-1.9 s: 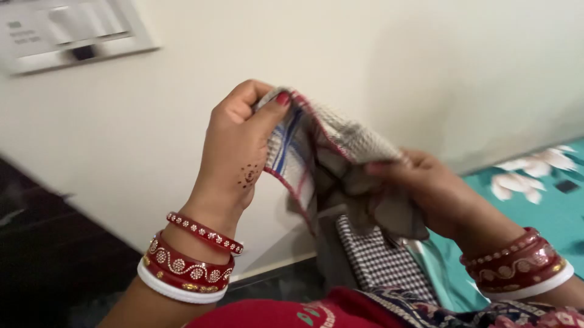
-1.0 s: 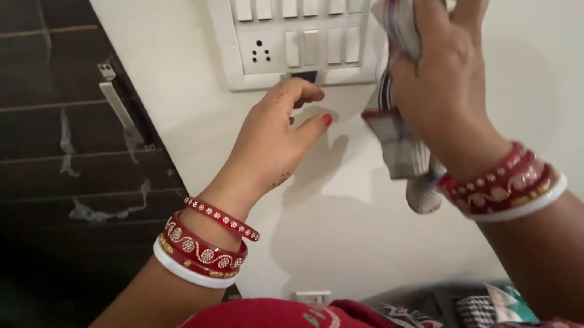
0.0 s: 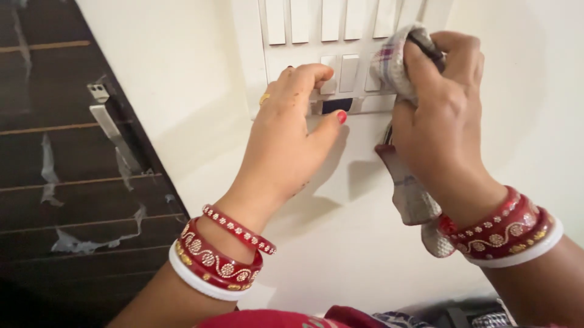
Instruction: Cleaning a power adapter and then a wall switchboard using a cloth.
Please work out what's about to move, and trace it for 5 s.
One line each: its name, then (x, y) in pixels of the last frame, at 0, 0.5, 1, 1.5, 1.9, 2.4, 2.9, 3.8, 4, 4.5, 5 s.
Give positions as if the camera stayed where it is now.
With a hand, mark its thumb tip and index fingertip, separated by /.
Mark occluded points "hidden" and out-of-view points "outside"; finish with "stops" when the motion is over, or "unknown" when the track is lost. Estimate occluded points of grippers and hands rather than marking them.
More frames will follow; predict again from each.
grey checked cloth with red trim: (406, 137) (393, 168) (393, 179) (357, 120) (356, 148) (373, 152) (386, 151) (328, 142) (297, 121) (261, 134) (248, 145)
left hand: (336, 118)/(327, 80) (350, 78)/(354, 61) (345, 81)/(350, 55) (304, 102)/(324, 73) (337, 155)/(336, 80) (334, 132)/(330, 64) (358, 135)/(371, 68) (293, 137)/(301, 91) (262, 110)/(256, 61) (248, 133)/(230, 86) (224, 145)/(207, 95)
right hand: (413, 101)/(404, 49) (388, 126)/(384, 72) (397, 142)/(412, 86) (379, 65)/(394, 33) (378, 111)/(380, 86) (383, 116)/(397, 82) (399, 114)/(429, 79) (330, 122)/(346, 71) (292, 85)/(294, 29) (279, 88)/(261, 28) (270, 94)/(248, 47)

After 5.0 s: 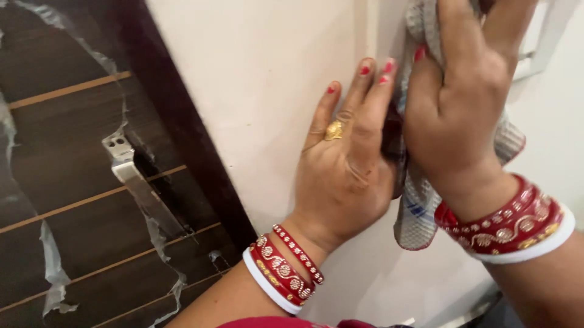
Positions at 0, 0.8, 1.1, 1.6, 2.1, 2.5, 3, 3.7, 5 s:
grey checked cloth with red trim: (418, 137) (465, 152) (459, 140) (481, 138) (511, 135) (514, 107) (583, 51) (499, 95) (552, 93)
left hand: (370, 147)/(382, 74) (386, 144)/(395, 87) (408, 147)/(412, 85) (418, 136)/(428, 80) (432, 133)/(455, 71) (423, 130)/(451, 68) (429, 139)/(457, 67) (434, 139)/(456, 74) (436, 144)/(465, 73)
right hand: (441, 60)/outside (504, 99)/(491, 47) (477, 126)/(461, 80) (491, 112)/(473, 86) (521, 114)/(504, 82) (538, 78)/(526, 38) (552, 31)/outside (545, 22)/outside outside

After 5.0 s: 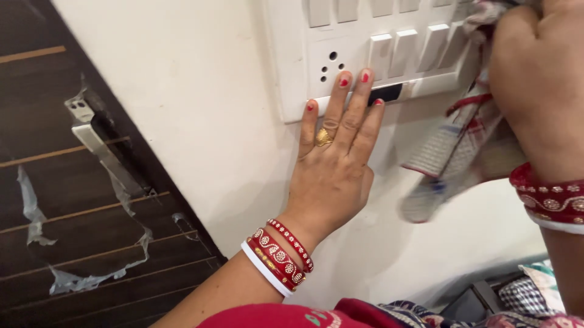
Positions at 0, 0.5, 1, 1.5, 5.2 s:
grey checked cloth with red trim: (461, 128) (444, 111) (456, 157) (399, 163) (389, 159)
left hand: (353, 159)/(375, 97) (368, 160)/(377, 106) (417, 79)/(402, 86) (396, 38)/(373, 46) unknown
right hand: (510, 17)/(495, 7) (475, 5)/(468, 0) (540, 37)/(498, 51) (424, 223)/(404, 216) (411, 52)/outside

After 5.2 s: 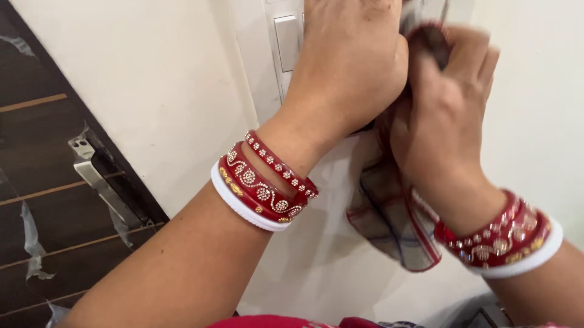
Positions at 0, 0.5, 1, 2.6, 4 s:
grey checked cloth with red trim: (397, 178) (407, 169) (407, 164) (349, 190) (358, 177)
right hand: (410, 82)/(412, 37) (429, 79)/(434, 33) (421, 85)/(422, 53) (372, 109)/(382, 53) (363, 103)/(380, 54)

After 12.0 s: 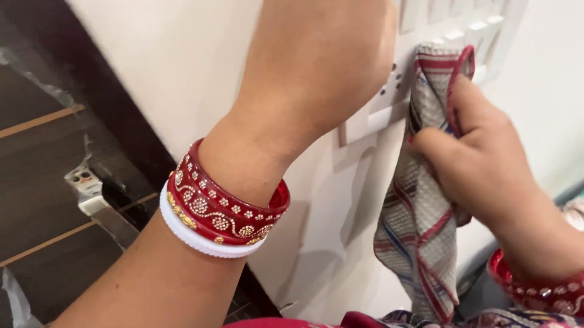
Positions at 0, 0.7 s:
grey checked cloth with red trim: (424, 187) (468, 147)
right hand: (427, 126)/(426, 76) (474, 87)/(469, 37)

